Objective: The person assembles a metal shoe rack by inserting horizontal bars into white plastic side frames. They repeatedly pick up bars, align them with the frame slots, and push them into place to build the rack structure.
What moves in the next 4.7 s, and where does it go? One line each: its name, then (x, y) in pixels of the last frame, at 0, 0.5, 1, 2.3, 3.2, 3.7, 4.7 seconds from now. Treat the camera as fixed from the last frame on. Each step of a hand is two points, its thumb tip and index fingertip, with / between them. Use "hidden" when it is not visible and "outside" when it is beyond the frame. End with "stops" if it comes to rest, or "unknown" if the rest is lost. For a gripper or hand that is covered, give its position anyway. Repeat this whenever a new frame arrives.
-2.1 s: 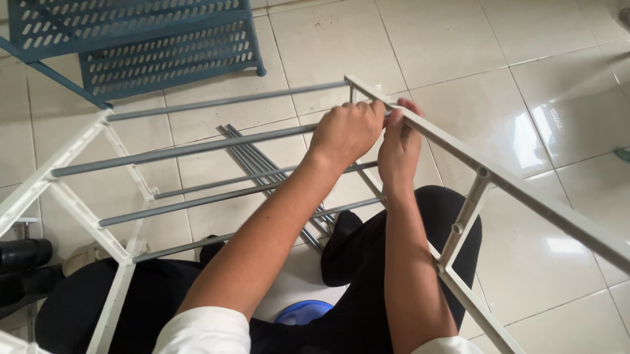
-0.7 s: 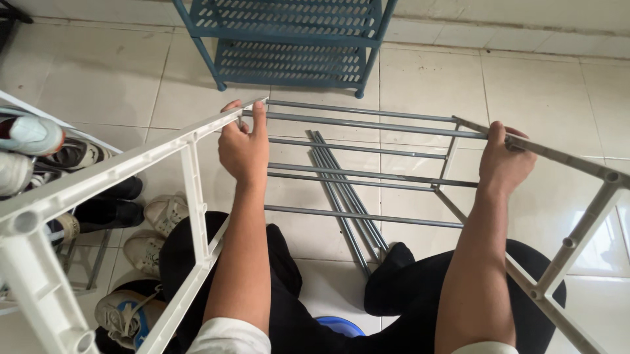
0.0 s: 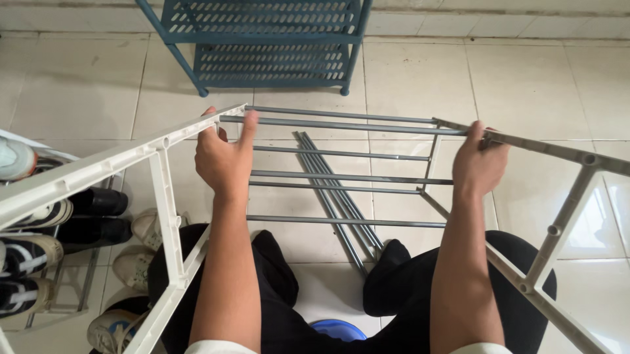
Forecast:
white-framed shoe rack with metal bars: (340, 182) (342, 181) (340, 178) (328, 162) (316, 139) (314, 118) (306, 111)
left hand: (258, 118)/(213, 114) (268, 119)/(224, 114) (278, 114)/(242, 114) (259, 135)/(225, 136) (288, 177)/(279, 148) (273, 161)/(274, 149) (272, 158)/(274, 132)
right hand: (478, 123)/(490, 131) (466, 129)/(480, 135) (465, 134)/(486, 139) (398, 123)/(410, 121) (352, 174)/(335, 169) (335, 161)/(328, 141) (348, 205)/(351, 201)

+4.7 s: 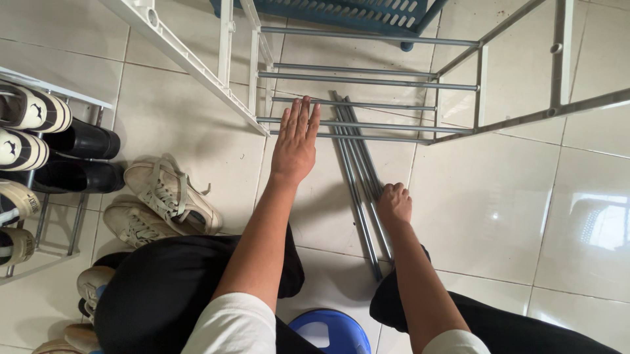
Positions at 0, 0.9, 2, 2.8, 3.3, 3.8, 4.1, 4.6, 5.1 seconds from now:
white-framed shoe rack with metal bars: (364, 79) (365, 69) (442, 171) (419, 168) (387, 149) (384, 140) (386, 137) (386, 127) (378, 113)
gray metal bar: (374, 177) (434, 201) (563, 230) (451, 225) (420, 248) (404, 234) (432, 206) (410, 189) (411, 172)
left hand: (306, 135)/(315, 102) (334, 143)/(324, 112) (284, 210)/(254, 207) (229, 207)/(204, 177) (229, 189)/(213, 174) (228, 175)/(214, 169) (233, 170)/(213, 166) (234, 162)/(221, 156) (237, 157)/(221, 157)
right hand: (385, 196)/(388, 190) (443, 210)/(448, 216) (569, 247)/(565, 228) (409, 231)/(435, 222) (295, 223)/(294, 192) (296, 204)/(291, 180) (287, 190)/(294, 169) (280, 162)/(294, 163) (268, 162)/(286, 151)

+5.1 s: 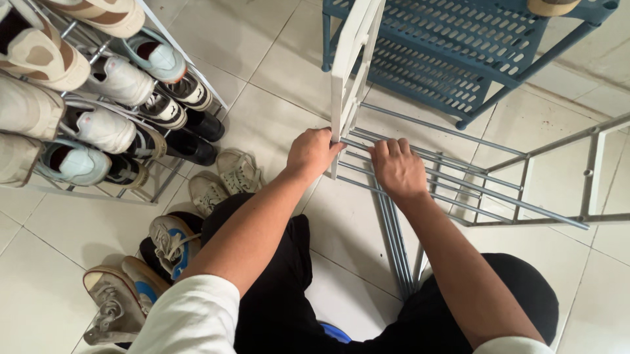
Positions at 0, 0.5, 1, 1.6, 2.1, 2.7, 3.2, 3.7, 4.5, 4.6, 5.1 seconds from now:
right hand: (366, 153)/(380, 150) (364, 147)/(375, 154) (360, 149)/(372, 155) (355, 144)/(366, 147) (357, 142)/(361, 145) (355, 141)/(358, 151) (353, 143)/(361, 146) (353, 143)/(366, 145) (349, 141)/(361, 144) (350, 141)/(360, 144) (351, 137)/(360, 151)

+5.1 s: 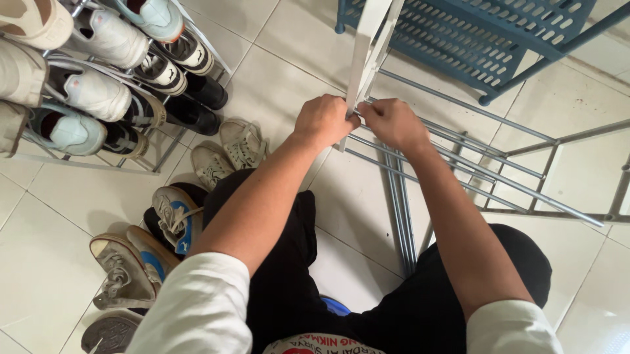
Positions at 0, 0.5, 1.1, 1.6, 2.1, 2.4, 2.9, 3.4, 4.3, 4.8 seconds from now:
white-framed shoe rack with metal bars: (472, 123) (471, 125) (472, 121) (471, 117) (472, 114) (455, 113) (468, 117) (477, 113) (469, 113) (460, 112)
gray metal bar: (478, 168) (480, 168) (480, 165) (479, 161) (478, 160) (443, 148) (443, 149) (452, 147) (444, 138) (439, 138)
left hand: (358, 122)/(344, 120) (354, 121)/(341, 120) (354, 121)/(341, 121) (353, 112)/(344, 107) (352, 108)/(342, 102) (333, 97)/(324, 89) (439, 173)/(420, 155) (547, 219)/(579, 193) (570, 198)/(569, 195) (517, 186)/(522, 170)
right hand: (363, 109)/(372, 125) (369, 119)/(383, 121) (372, 113)/(380, 122) (368, 113)/(381, 116) (373, 108)/(388, 106) (442, 131)/(456, 118) (569, 234)/(579, 239) (587, 220)/(610, 198) (578, 204)/(590, 200) (552, 191)/(560, 195)

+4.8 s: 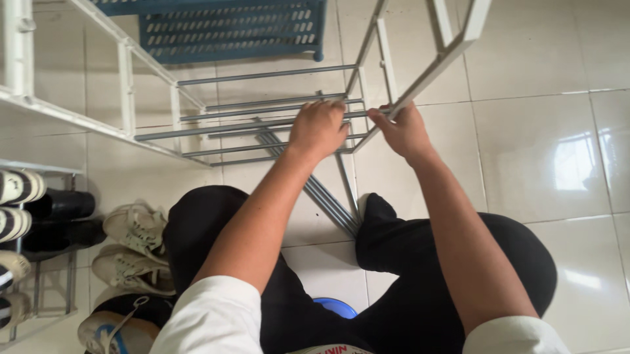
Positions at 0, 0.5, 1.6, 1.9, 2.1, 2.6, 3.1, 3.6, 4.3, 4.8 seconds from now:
white-framed shoe rack with metal bars: (261, 93) (278, 97) (260, 107) (261, 108) (274, 103) (289, 98) (291, 99) (267, 103) stops
gray metal bar: (261, 125) (286, 125) (263, 132) (264, 132) (279, 126) (294, 123) (295, 116) (271, 112) stops
gray metal bar: (339, 159) (339, 159) (339, 159) (339, 159) (339, 159) (339, 159) (339, 159) (339, 159) (336, 162) (315, 174)
left hand: (345, 126)/(341, 111) (230, 147)/(217, 125) (182, 138)/(139, 146) (180, 136)/(138, 141) (193, 134)/(159, 139) (192, 148)/(170, 124) (217, 149)/(165, 130) (277, 190)/(281, 155) (258, 197)/(261, 167) (266, 200)/(273, 177)
right hand: (371, 114)/(383, 111) (392, 101)/(404, 112) (392, 104)/(390, 114) (392, 104)/(392, 111) (404, 94)/(412, 93) (422, 92)/(427, 90) (423, 89)/(433, 85) (361, 161)/(376, 146) (343, 204)/(347, 194) (334, 225)/(340, 218)

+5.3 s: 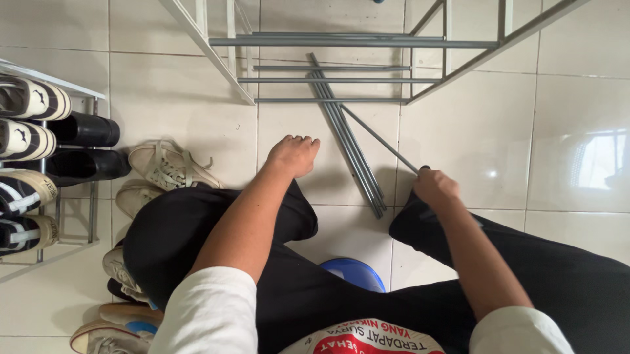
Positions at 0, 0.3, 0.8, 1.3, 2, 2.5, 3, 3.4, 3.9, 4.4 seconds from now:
white-framed shoe rack with metal bars: (345, 39) (345, 39) (345, 39) (345, 39) (386, 52) (365, 77) (358, 78) stops
gray metal bar: (354, 43) (354, 43) (354, 43) (354, 43) (380, 120) (342, 138) (356, 134) (354, 137) (358, 137) (357, 133)
gray metal bar: (411, 167) (452, 159) (522, 197) (424, 224) (483, 165) (409, 162) (365, 143) (355, 139) (359, 142) (358, 108)
left hand: (307, 156)/(312, 145) (316, 163)/(321, 122) (308, 129)/(310, 117) (259, 161)/(248, 147) (280, 101)/(271, 81) (231, 96)/(177, 59) (223, 80)/(202, 61) (225, 82)/(201, 61) (232, 88)/(202, 63) (236, 97)/(204, 73)
right hand: (416, 179)/(420, 179) (456, 161)/(466, 162) (498, 129)/(511, 122) (389, 149)/(402, 136) (410, 117)/(424, 109) (363, 128)/(378, 115) (326, 116)/(337, 99) (334, 109)/(359, 108) (334, 110)/(358, 109) (338, 94)/(356, 93)

